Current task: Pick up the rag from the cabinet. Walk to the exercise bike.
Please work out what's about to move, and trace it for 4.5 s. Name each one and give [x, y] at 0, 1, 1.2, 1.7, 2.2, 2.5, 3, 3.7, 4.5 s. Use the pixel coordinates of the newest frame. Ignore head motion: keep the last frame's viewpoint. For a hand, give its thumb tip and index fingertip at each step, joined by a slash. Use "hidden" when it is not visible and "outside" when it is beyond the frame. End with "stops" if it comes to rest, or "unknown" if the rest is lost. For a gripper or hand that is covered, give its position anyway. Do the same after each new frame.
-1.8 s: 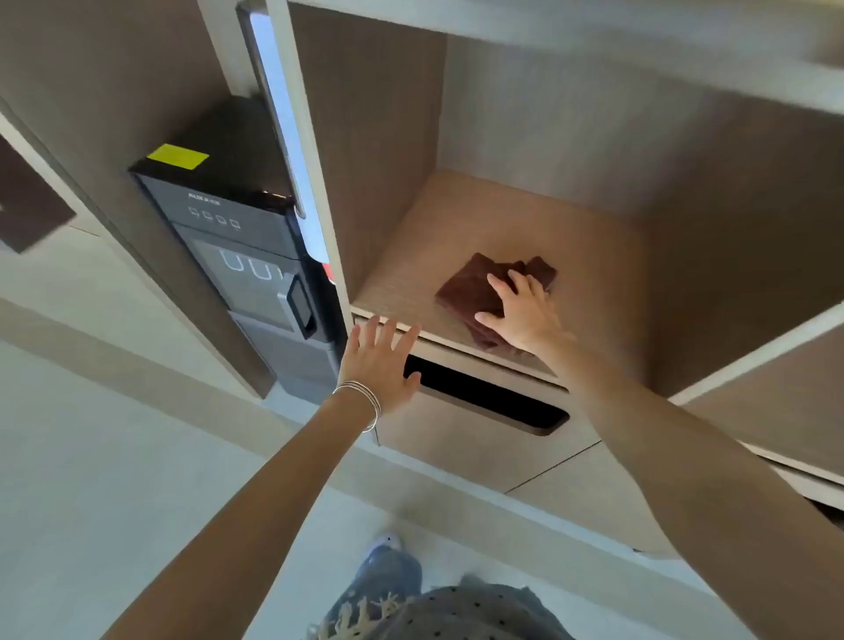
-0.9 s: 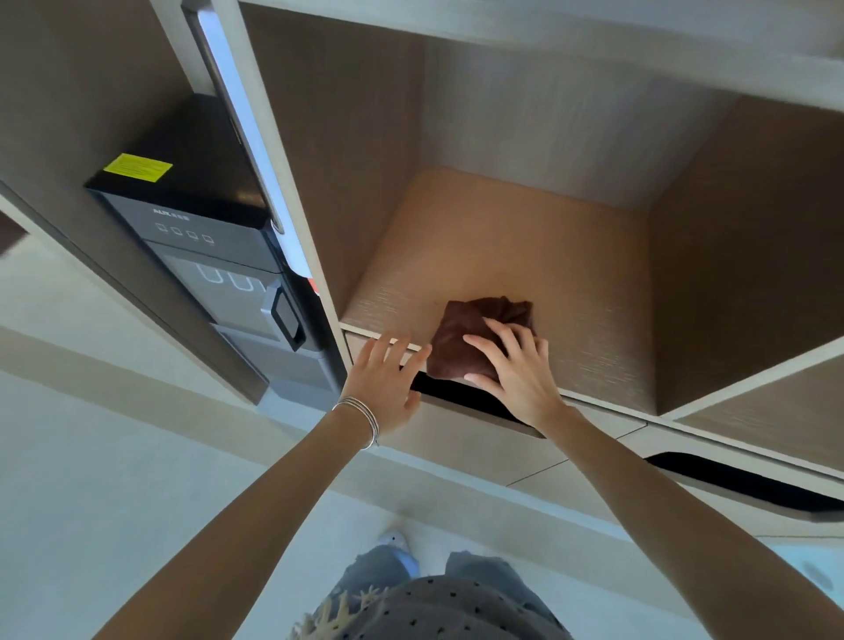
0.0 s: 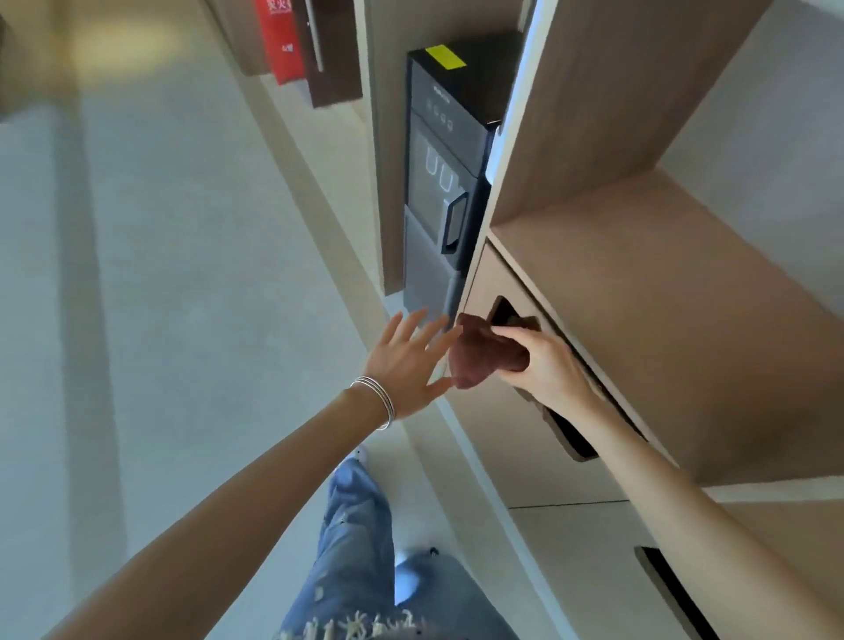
brown rag: [488, 350] outside outside outside outside outside outside outside outside
left hand: [454, 374]/[460, 319] outside outside outside outside outside unknown
right hand: [499, 370]/[494, 329] outside outside outside outside outside outside outside unknown

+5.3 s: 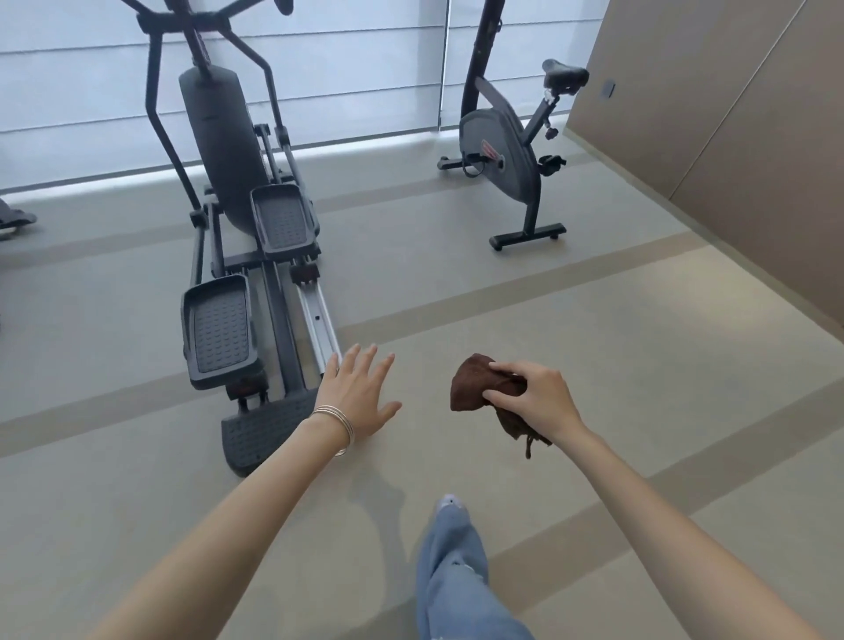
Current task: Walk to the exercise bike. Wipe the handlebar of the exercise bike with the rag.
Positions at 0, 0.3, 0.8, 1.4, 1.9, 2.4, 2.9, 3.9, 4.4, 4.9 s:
brown rag: [492, 389] [508, 284] [523, 215] [500, 132] [513, 80] [514, 56] [500, 20] outside outside outside
left hand: [401, 395]/[390, 347] [428, 290]/[418, 252] [459, 217]/[452, 189] [456, 137]/[454, 115] [476, 86]/[474, 66] [480, 67]/[478, 50] [470, 32]/[472, 16] outside outside outside
right hand: [486, 397]/[489, 370] [503, 286]/[505, 269] [520, 215]/[521, 203] [497, 133]/[499, 122] [511, 80]/[512, 72] [512, 56]/[514, 46] [499, 21]/[502, 12] outside outside outside

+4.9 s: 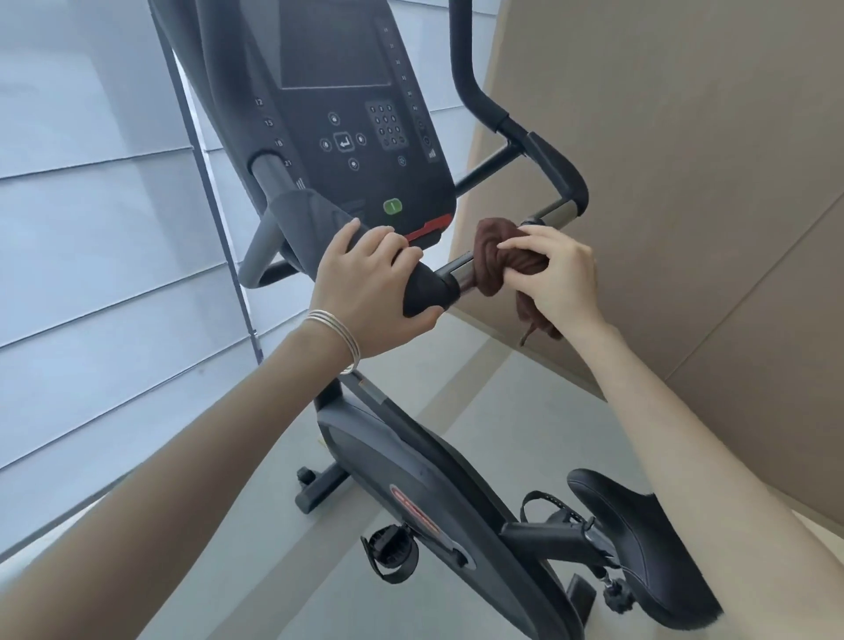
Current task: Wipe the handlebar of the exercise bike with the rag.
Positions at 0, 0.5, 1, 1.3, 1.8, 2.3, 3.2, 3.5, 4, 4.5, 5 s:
brown rag: [510, 264] [494, 283] [522, 292] [453, 353] [500, 302] [539, 267] [479, 245] [464, 254] [495, 253] [453, 341] [498, 298]
left hand: [438, 302]/[409, 263] [442, 299]/[405, 269] [443, 300]/[407, 272] [436, 313]/[415, 265] [433, 314]/[412, 268] [430, 318]/[406, 273] [425, 268]/[384, 265] [427, 272]/[388, 263] [424, 270]/[385, 265] [450, 284]/[399, 270] [444, 277]/[402, 269]
right hand: [506, 270]/[500, 248] [485, 296]/[487, 272] [513, 299]/[515, 280] [436, 332]/[444, 316] [494, 283]/[501, 274] [536, 267]/[542, 245] [463, 223]/[464, 222] [446, 240]/[450, 233] [487, 248]/[492, 234] [447, 323]/[457, 309] [495, 277]/[503, 269]

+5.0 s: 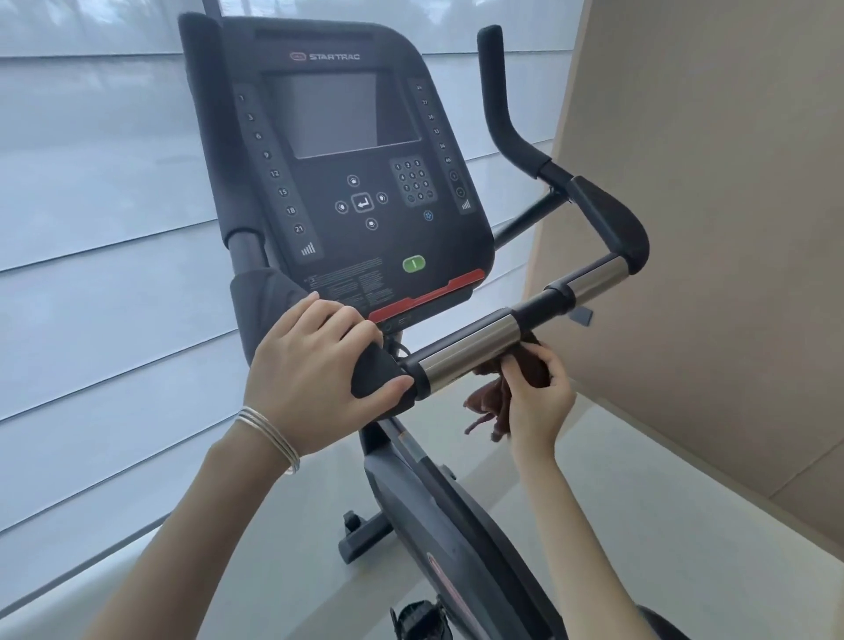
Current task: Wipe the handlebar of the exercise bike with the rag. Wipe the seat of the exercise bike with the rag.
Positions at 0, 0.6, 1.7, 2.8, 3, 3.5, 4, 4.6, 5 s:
brown rag: [508, 380] [496, 340] outside hidden hidden outside outside outside [776, 306]
left hand: [404, 370]/[367, 354] [405, 374]/[364, 363] outside unknown
right hand: [505, 355]/[517, 345] [495, 327]/[506, 313] outside unknown

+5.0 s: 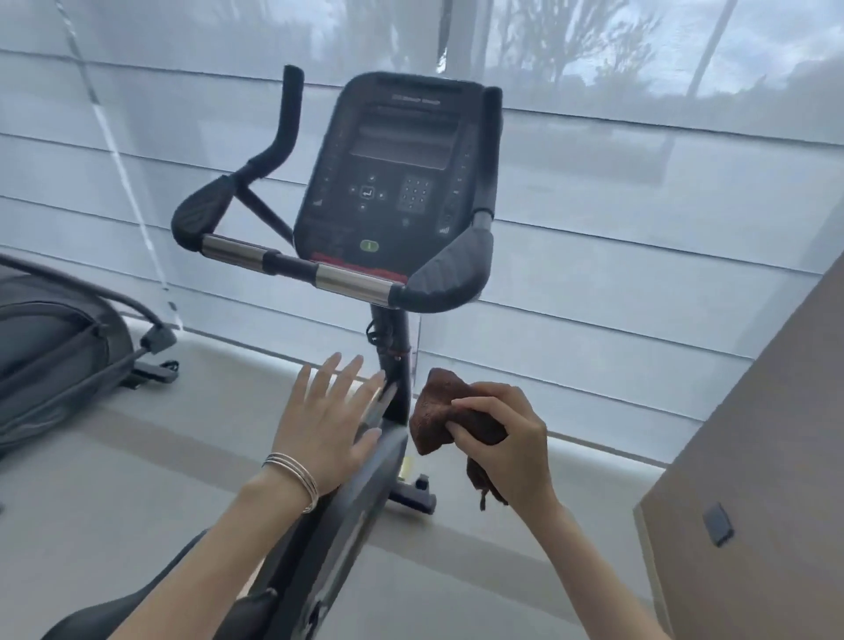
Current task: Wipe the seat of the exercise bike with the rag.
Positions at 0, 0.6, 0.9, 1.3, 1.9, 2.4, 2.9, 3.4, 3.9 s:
brown rag: [455, 420] [404, 289] [390, 288] [354, 282] [385, 295] [381, 303] [326, 316] [371, 329] [375, 277]
left hand: [381, 422]/[382, 366] [326, 310]/[316, 254] [290, 296]/[285, 242] [273, 287]/[283, 234] [300, 289]/[315, 247] [285, 275]/[314, 248] [290, 275]/[310, 244] [276, 277]/[308, 245] [280, 283]/[308, 244]
right hand: [451, 426]/[454, 403] [403, 289]/[405, 278] [381, 297]/[380, 287] [342, 293]/[337, 285] [366, 307]/[369, 297] [366, 314]/[372, 301] [319, 311]/[330, 308] [374, 316]/[386, 319] [368, 279]/[379, 263]

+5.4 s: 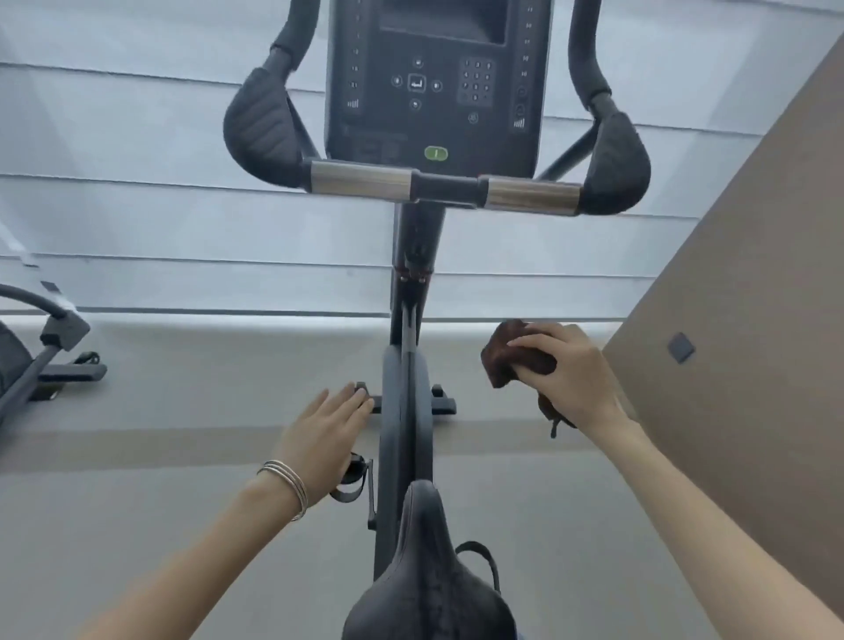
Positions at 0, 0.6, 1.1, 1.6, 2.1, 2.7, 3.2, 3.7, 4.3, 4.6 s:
brown rag: [522, 359] [418, 516] [423, 497] [467, 627] outside outside outside [456, 601] [434, 527] [433, 542]
left hand: [344, 434]/[370, 387] outside/[344, 565] outside/[369, 582] outside/[358, 586] outside/[339, 556] [330, 600]/[360, 538] outside/[381, 578] outside/[380, 578] stops
right hand: [517, 369]/[512, 349] [406, 526]/[407, 505] [416, 496]/[410, 483] outside/[457, 631] outside outside outside [460, 621]/[452, 598] [427, 531]/[417, 519] [438, 556]/[420, 541]

